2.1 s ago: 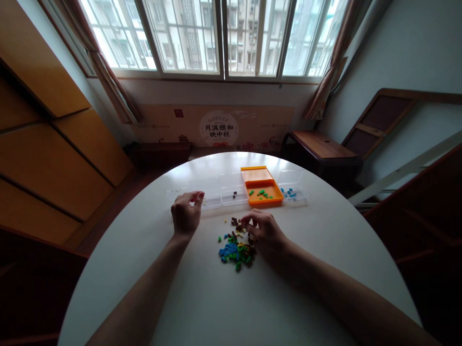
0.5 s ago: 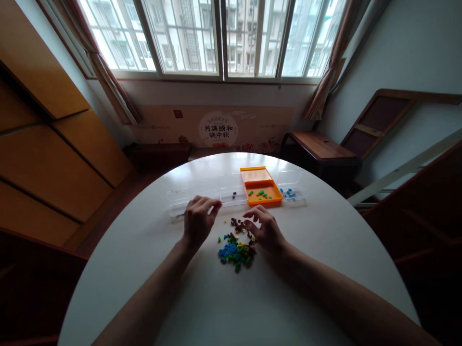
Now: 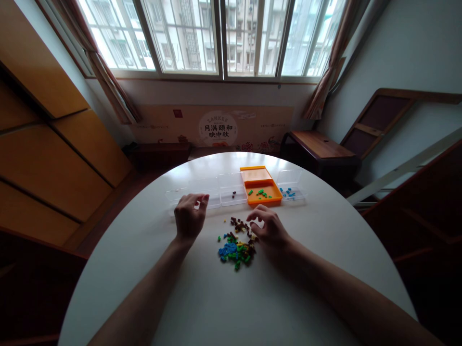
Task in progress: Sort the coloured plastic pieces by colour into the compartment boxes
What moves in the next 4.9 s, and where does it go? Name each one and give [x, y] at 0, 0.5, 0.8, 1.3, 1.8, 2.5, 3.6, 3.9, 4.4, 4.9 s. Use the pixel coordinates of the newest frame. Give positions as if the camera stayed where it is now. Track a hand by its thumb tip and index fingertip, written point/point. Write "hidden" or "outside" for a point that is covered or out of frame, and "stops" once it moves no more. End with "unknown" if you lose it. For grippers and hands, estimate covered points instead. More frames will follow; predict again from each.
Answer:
small cream plastic piece: hidden [243, 229] [242, 221] [241, 219] [204, 194] hidden hidden hidden hidden hidden
small cream plastic piece: hidden hidden hidden hidden hidden [253, 236] [245, 221] [243, 219] [229, 207] [202, 193]
left hand: [206, 196]/[206, 200] [228, 212]/[229, 213] [238, 222]/[239, 222] [236, 219]/[236, 222] [202, 196]/[204, 193] [216, 202]/[219, 201] [244, 225]/[244, 222] [242, 223]/[241, 223] [227, 208]/[227, 210] [201, 195]/[202, 192]
right hand: [252, 223]/[247, 223] [245, 230]/[244, 233] [246, 221]/[244, 223] [245, 219]/[243, 221] [253, 219]/[250, 219] [256, 238]/[252, 238] [242, 221]/[243, 224] [243, 221]/[242, 222] [245, 224]/[242, 220] [253, 228]/[245, 226]

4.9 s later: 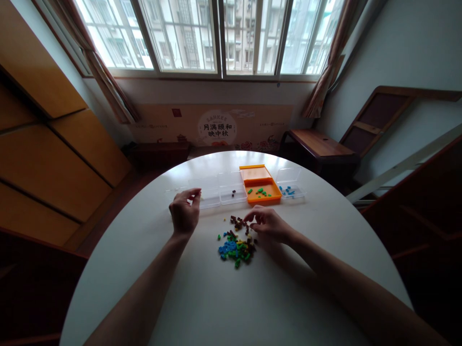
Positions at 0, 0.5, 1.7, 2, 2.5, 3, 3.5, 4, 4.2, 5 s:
small cream plastic piece: hidden [248, 238] [244, 218] [244, 218] [204, 194] hidden hidden hidden hidden hidden
small cream plastic piece: hidden hidden hidden hidden [255, 229] [255, 230] [246, 222] [242, 219] [240, 218] hidden
left hand: [199, 193]/[201, 191] [218, 201]/[221, 200] [242, 221]/[243, 220] [243, 219]/[244, 222] [202, 196]/[204, 193] [209, 199]/[213, 197] [240, 222]/[239, 220] [241, 222]/[240, 223] [239, 219]/[238, 220] [210, 198]/[212, 197]
right hand: [252, 226]/[243, 224] [250, 237]/[247, 238] [245, 221]/[244, 218] [243, 222]/[248, 219] [251, 216]/[251, 215] [260, 232]/[255, 231] [247, 223]/[247, 224] [243, 222]/[239, 221] [244, 224]/[238, 218] [251, 225]/[245, 223]

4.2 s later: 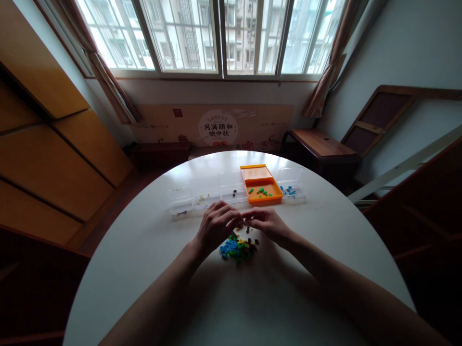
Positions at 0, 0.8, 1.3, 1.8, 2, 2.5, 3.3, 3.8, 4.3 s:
small cream plastic piece: hidden [251, 226] [245, 221] [243, 220] [234, 210] [203, 196] hidden hidden hidden
left hand: [240, 219]/[240, 220] [212, 197]/[214, 196] [242, 221]/[242, 221] [243, 222]/[243, 223] [232, 212]/[233, 214] [203, 195]/[203, 195] [228, 207]/[229, 207] [243, 222]/[244, 219] [242, 220]/[242, 220]
right hand: [246, 223]/[240, 218] [253, 224]/[247, 223] [248, 220]/[246, 222] [243, 223]/[242, 221] [244, 222]/[242, 219] [248, 231]/[246, 229] [249, 228]/[247, 230] [244, 220]/[245, 221] [246, 221]/[242, 219]

